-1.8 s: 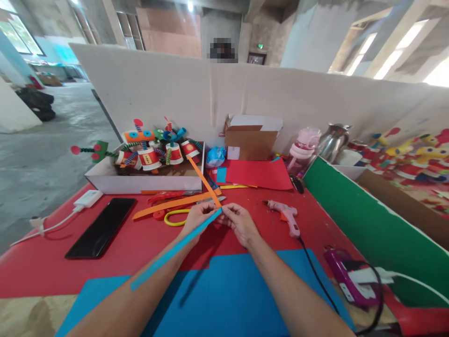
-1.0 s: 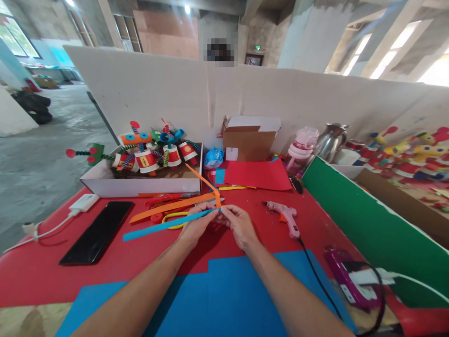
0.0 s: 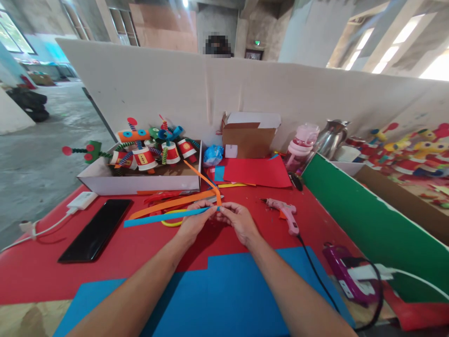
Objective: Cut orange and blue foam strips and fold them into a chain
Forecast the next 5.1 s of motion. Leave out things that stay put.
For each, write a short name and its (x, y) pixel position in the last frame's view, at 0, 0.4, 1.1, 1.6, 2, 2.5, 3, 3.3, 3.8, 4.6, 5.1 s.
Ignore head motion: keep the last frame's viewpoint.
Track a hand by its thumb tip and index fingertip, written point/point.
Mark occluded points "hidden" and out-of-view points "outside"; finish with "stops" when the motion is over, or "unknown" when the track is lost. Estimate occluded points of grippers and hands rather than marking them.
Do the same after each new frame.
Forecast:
right hand: (219, 208)/(218, 207) (220, 207)/(222, 206) (229, 199)/(233, 200) (218, 209)/(221, 211) (218, 208)/(224, 211) (218, 207)/(223, 211) (217, 207)/(224, 212) (218, 207)/(224, 211) (220, 205)/(224, 208) (220, 208)/(220, 210) (218, 207)/(217, 209)

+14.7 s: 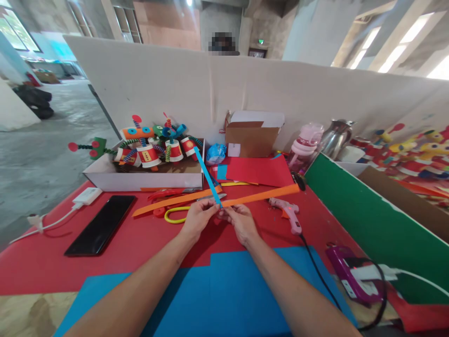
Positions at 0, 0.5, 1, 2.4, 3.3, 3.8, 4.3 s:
joined orange and blue foam strips: (220, 204) (221, 204) (222, 201) (222, 204) (228, 204) (232, 200) (224, 203)
left hand: (223, 204)/(220, 210) (224, 207)/(222, 209) (222, 204)/(221, 205) (219, 204)/(218, 205) (210, 194)/(208, 199) (166, 170)/(165, 173) (227, 203)/(222, 210)
right hand: (223, 204)/(223, 207) (222, 204)/(220, 205) (224, 203)/(222, 203) (220, 206)/(221, 207) (225, 201)/(228, 203) (230, 199)/(233, 201) (224, 204)/(228, 207)

